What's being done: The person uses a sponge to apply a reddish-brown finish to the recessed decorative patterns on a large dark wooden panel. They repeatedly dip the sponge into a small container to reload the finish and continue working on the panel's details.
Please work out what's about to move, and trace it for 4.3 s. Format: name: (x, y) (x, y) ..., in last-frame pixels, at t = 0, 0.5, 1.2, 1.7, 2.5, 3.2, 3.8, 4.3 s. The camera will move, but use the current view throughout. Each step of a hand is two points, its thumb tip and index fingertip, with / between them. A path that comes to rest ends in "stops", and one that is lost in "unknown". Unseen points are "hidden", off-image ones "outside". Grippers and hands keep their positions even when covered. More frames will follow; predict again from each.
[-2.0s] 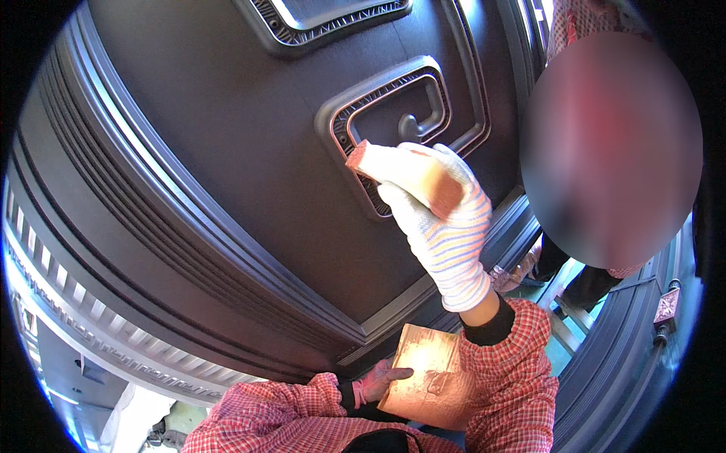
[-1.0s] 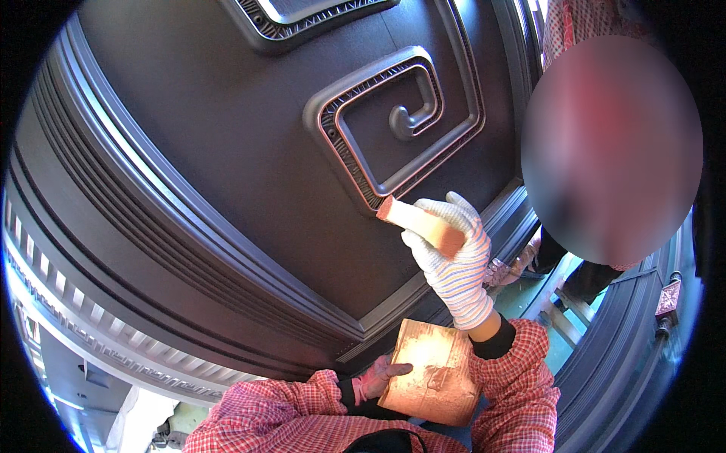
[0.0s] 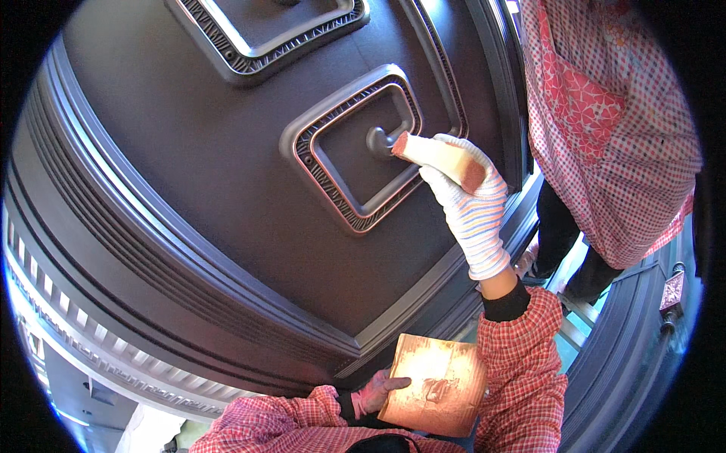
yellow sponge with copper-stained ends: (439, 159) (436, 159) (443, 158) (400, 137) (406, 101) (407, 113) (436, 89) (446, 91)
right hand: (425, 170)/(439, 144) (423, 172)/(439, 146) (429, 170)/(445, 146) (395, 149)/(398, 114) (400, 113)/(400, 86) (401, 122)/(406, 90) (423, 101)/(433, 77) (431, 103)/(443, 79)

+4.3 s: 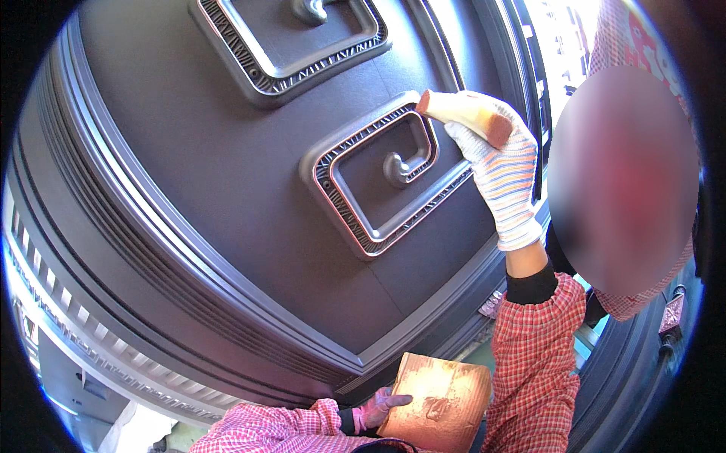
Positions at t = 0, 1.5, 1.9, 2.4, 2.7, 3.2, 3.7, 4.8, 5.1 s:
yellow sponge with copper-stained ends: (465, 114) (476, 148) (467, 173) (470, 174) (452, 193) (465, 215) (537, 354) (534, 243) (501, 86)
copper-coated cardboard palette: (438, 402) (434, 401) (433, 403) (434, 403) (434, 404) (433, 404) (461, 387) (447, 401) (442, 407)
left hand: (410, 398)/(419, 391) (408, 398)/(418, 392) (406, 399)/(417, 393) (409, 399)/(421, 390) (410, 400)/(422, 392) (409, 399)/(420, 390) (430, 387)/(442, 372) (418, 396)/(426, 384) (417, 403)/(425, 393)
right hand: (450, 126)/(463, 102) (460, 160)/(473, 145) (456, 180)/(465, 168) (452, 185)/(462, 171) (438, 200)/(449, 184) (450, 228)/(468, 209) (524, 365)/(545, 337) (517, 259)/(534, 231) (487, 100)/(501, 84)

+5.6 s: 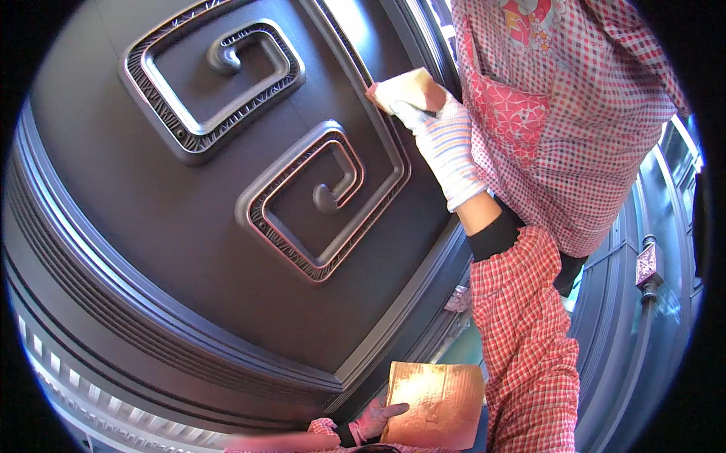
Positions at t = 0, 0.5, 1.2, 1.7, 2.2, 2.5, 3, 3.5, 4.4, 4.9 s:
yellow sponge with copper-stained ends: (406, 92) (397, 81) (417, 121) (427, 153) (411, 129) (431, 169) (427, 163) (432, 177) (492, 310) (532, 364)
copper-coated cardboard palette: (434, 404) (432, 405) (431, 404) (434, 405) (430, 405) (431, 405) (430, 406) (429, 406) (426, 411) (423, 428)
left hand: (406, 406)/(411, 394) (405, 407)/(411, 397) (403, 407)/(409, 396) (404, 407)/(410, 396) (403, 407)/(408, 396) (404, 408)/(409, 396) (403, 408)/(409, 397) (403, 408)/(409, 397) (400, 411)/(404, 403) (399, 422)/(402, 417)
right hand: (390, 104)/(406, 87) (380, 94)/(396, 80) (411, 150)/(425, 131) (421, 174)/(429, 165) (414, 159)/(402, 130) (418, 186)/(422, 166) (413, 173)/(426, 156) (419, 187)/(431, 171) (480, 322)/(487, 299) (517, 376)/(524, 352)

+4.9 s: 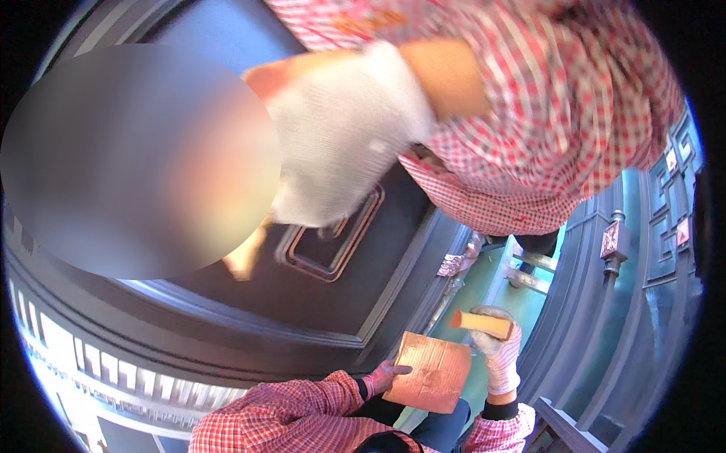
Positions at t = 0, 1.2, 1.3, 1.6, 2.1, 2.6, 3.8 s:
yellow sponge with copper-stained ends: (481, 324) (273, 452) (268, 451) (273, 429) (239, 281) (240, 197) (226, 207)
copper-coated cardboard palette: (429, 373) (259, 404) (258, 402) (259, 390) (299, 404) (291, 411) (300, 418)
left hand: (410, 368)/(414, 365) (223, 395)/(252, 379) (223, 394)/(251, 378) (225, 387)/(250, 372) (267, 406)/(284, 396) (267, 404)/(282, 401) (275, 414)/(287, 412)
right hand: (468, 331)/(477, 314) outside/(272, 438) outside/(265, 435) (275, 440)/(269, 408) (225, 293)/(243, 273) (221, 205)/(247, 194) (210, 212)/(232, 202)

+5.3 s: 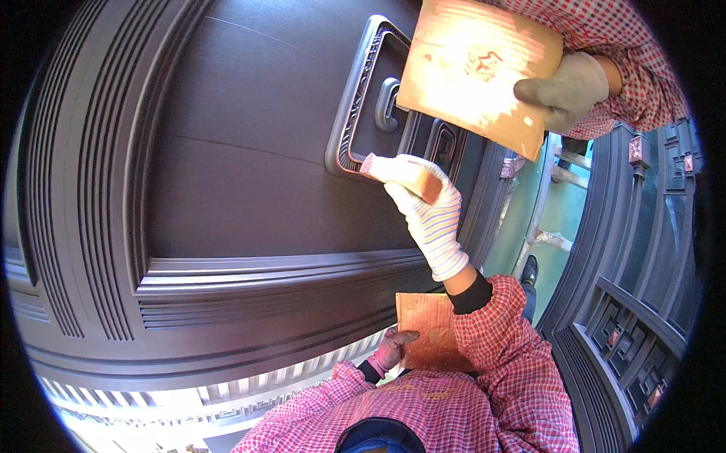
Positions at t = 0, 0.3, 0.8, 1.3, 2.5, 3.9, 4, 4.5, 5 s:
yellow sponge with copper-stained ends: (402, 176) (388, 176) (393, 180) (397, 178) (411, 188) (417, 191) (427, 184) (432, 141) (431, 137)
right hand: (386, 187)/(397, 162) (376, 188)/(384, 164) (382, 191)/(388, 167) (385, 189)/(392, 169) (403, 195)/(408, 177) (410, 196)/(415, 181) (418, 192)/(424, 176) (419, 149)/(427, 137) (420, 146)/(428, 134)

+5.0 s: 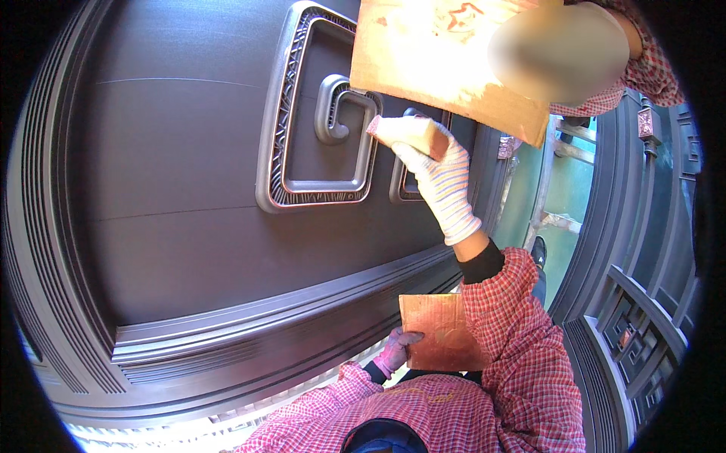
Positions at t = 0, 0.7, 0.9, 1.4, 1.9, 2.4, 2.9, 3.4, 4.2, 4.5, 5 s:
yellow sponge with copper-stained ends: (408, 134) (403, 168) (406, 182) (400, 201) (398, 189) (398, 201) (539, 278) (516, 362) (536, 260) (444, 150) (385, 120)
copper-coated cardboard palette: (439, 332) (439, 331) (440, 331) (441, 331) (441, 330) (440, 329) (468, 318) (472, 328) (458, 310) (450, 321) (449, 323)
left hand: (415, 336)/(425, 332) (416, 336)/(426, 330) (416, 338)/(426, 331) (417, 337)/(427, 331) (417, 337)/(428, 330) (419, 335)/(431, 324) (436, 326)/(445, 307) (436, 336)/(450, 307) (422, 323)/(431, 300) (418, 334)/(426, 317) (420, 334)/(428, 319)
right hand: (395, 147)/(405, 129) (389, 184)/(397, 160) (394, 196)/(402, 170) (389, 214)/(395, 187) (386, 205)/(394, 178) (388, 212)/(395, 189) (521, 294)/(538, 264) (509, 370)/(520, 344) (517, 275)/(532, 240) (429, 166)/(441, 131) (375, 136)/(381, 108)

